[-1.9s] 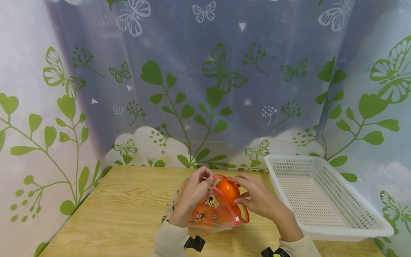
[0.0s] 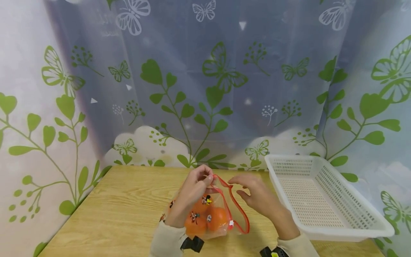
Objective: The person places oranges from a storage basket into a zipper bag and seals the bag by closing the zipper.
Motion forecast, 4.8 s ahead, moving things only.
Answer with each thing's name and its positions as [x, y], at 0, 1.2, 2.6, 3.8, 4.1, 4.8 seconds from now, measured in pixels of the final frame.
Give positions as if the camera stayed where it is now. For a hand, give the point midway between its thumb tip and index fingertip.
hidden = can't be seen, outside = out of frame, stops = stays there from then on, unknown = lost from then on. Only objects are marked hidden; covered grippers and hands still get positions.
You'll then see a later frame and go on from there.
clear zipper bag with red seal: [209, 209] [216, 207] [234, 195] [230, 198] [230, 199] [227, 201]
left hand: [214, 174] [211, 171] [204, 179] [192, 170] stops
right hand: [232, 185] [241, 174] [266, 163] [271, 166] [269, 166] [214, 163]

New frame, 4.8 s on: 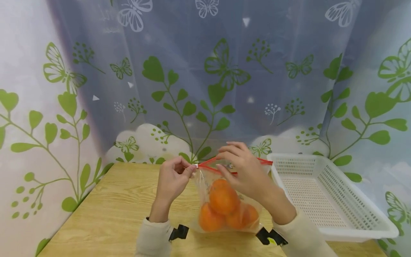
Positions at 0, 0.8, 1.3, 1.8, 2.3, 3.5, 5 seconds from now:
clear zipper bag with red seal: [229, 200] [229, 200] [229, 202] [223, 205] [219, 203] [221, 204] [222, 202]
left hand: [196, 167] [196, 164] [196, 167] [189, 167] [186, 165] [198, 164] [194, 164]
right hand: [216, 162] [197, 167] [200, 169] [200, 169] [206, 169] [208, 172] [222, 174]

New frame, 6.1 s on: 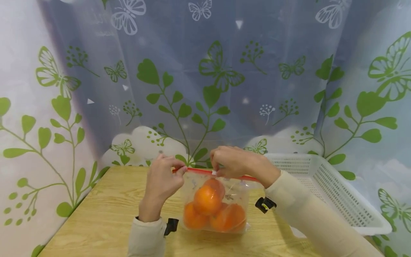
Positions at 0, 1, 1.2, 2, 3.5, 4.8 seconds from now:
right hand: [217, 175] [220, 171] [220, 172] [207, 173] [231, 167] [247, 167]

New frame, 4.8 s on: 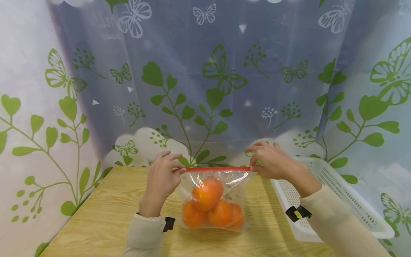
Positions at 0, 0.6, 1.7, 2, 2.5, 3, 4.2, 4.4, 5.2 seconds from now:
clear zipper bag with red seal: [213, 198] [213, 197] [213, 196] [214, 195] [215, 197] [214, 196] [219, 213] stops
left hand: [186, 167] [187, 166] [201, 187] [202, 186] [204, 190] [205, 188] [206, 197] [203, 191] [207, 196]
right hand: [249, 169] [247, 165] [244, 162] [238, 172] [227, 187] [224, 187] [234, 185] [236, 184] [228, 202]

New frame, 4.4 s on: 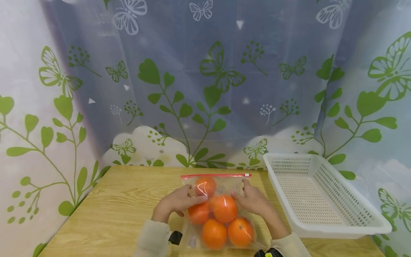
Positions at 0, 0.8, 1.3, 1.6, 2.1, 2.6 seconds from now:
left hand: [201, 189] [206, 195] [201, 195] [200, 197] [205, 201] [203, 199]
right hand: [235, 182] [227, 200] [229, 199] [230, 199] [228, 202] [226, 200]

